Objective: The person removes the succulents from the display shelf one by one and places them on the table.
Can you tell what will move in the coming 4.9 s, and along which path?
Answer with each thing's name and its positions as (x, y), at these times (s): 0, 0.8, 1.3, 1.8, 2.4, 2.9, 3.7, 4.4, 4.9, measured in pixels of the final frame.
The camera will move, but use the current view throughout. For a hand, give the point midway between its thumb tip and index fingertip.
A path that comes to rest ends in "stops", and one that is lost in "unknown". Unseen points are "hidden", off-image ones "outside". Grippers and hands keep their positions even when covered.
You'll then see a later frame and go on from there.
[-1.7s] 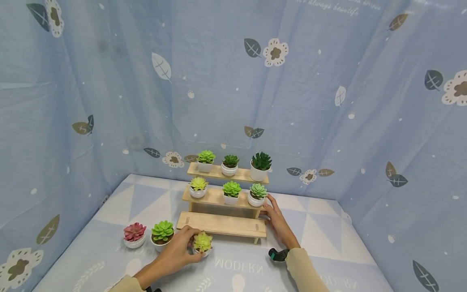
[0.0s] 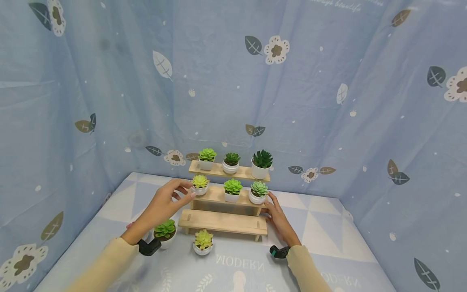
yellow-green succulent in round white pot: (200, 185) (200, 185) (199, 184) (200, 184) (199, 185) (200, 185) (203, 187) (209, 194) (212, 201)
left hand: (192, 190) (193, 183) (195, 183) (197, 183) (197, 183) (198, 183) (201, 185) (208, 194) (211, 202)

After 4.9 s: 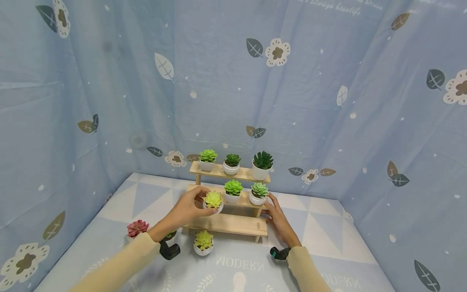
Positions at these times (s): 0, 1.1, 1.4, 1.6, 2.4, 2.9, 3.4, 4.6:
yellow-green succulent in round white pot: (213, 201) (225, 222) (226, 226) (227, 228) (231, 237) (233, 239) (234, 242) (232, 247)
left hand: (212, 202) (223, 222) (225, 227) (226, 228) (231, 239) (234, 242) (234, 245) (231, 251)

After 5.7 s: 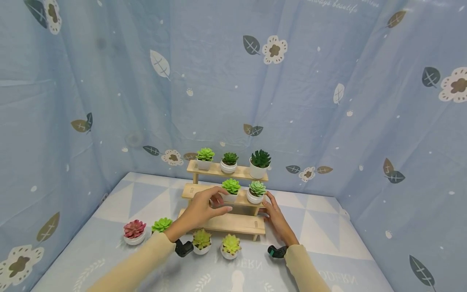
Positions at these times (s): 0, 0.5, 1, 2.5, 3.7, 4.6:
bright green succulent in square white pot: (231, 190) (231, 190) (231, 190) (230, 190) (237, 196) (242, 206)
left hand: (228, 202) (224, 187) (226, 186) (228, 189) (235, 195) (240, 206)

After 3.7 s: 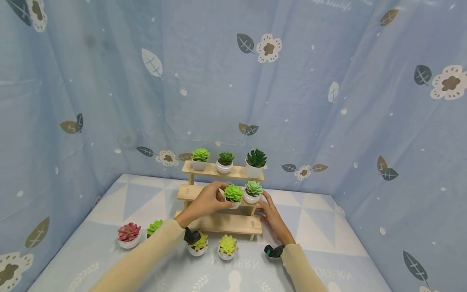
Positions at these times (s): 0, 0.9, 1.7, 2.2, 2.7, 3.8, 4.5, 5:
bright green succulent in square white pot: (233, 196) (238, 206) (247, 223) (251, 231) (252, 238) (256, 247) stops
left hand: (231, 195) (237, 206) (247, 223) (249, 231) (252, 238) (254, 248) stops

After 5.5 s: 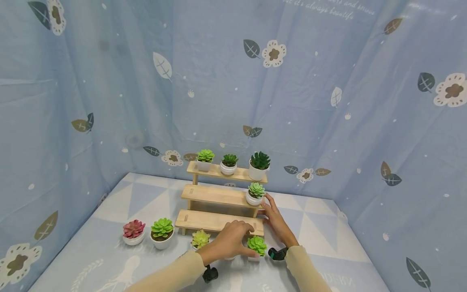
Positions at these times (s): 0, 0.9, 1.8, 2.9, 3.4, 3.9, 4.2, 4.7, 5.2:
pale mint succulent in round white pot: (255, 194) (255, 194) (255, 194) (255, 194) (254, 194) (250, 196) (247, 197) (240, 200) (229, 206)
left hand: (255, 244) (247, 205) (251, 195) (254, 193) (254, 193) (250, 196) (247, 197) (239, 199) (230, 205)

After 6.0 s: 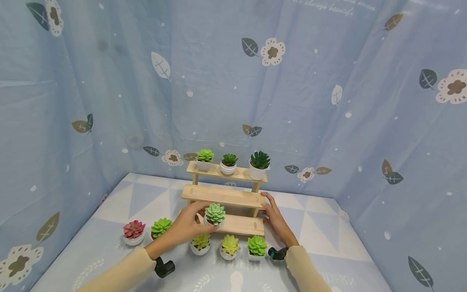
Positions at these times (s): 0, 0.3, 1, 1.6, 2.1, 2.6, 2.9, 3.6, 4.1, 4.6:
pale mint succulent in round white pot: (215, 217) (207, 220) (184, 229) (162, 233) (144, 248) (138, 251) (135, 252) (137, 254) stops
left hand: (215, 215) (206, 219) (184, 228) (164, 232) (143, 247) (137, 250) stops

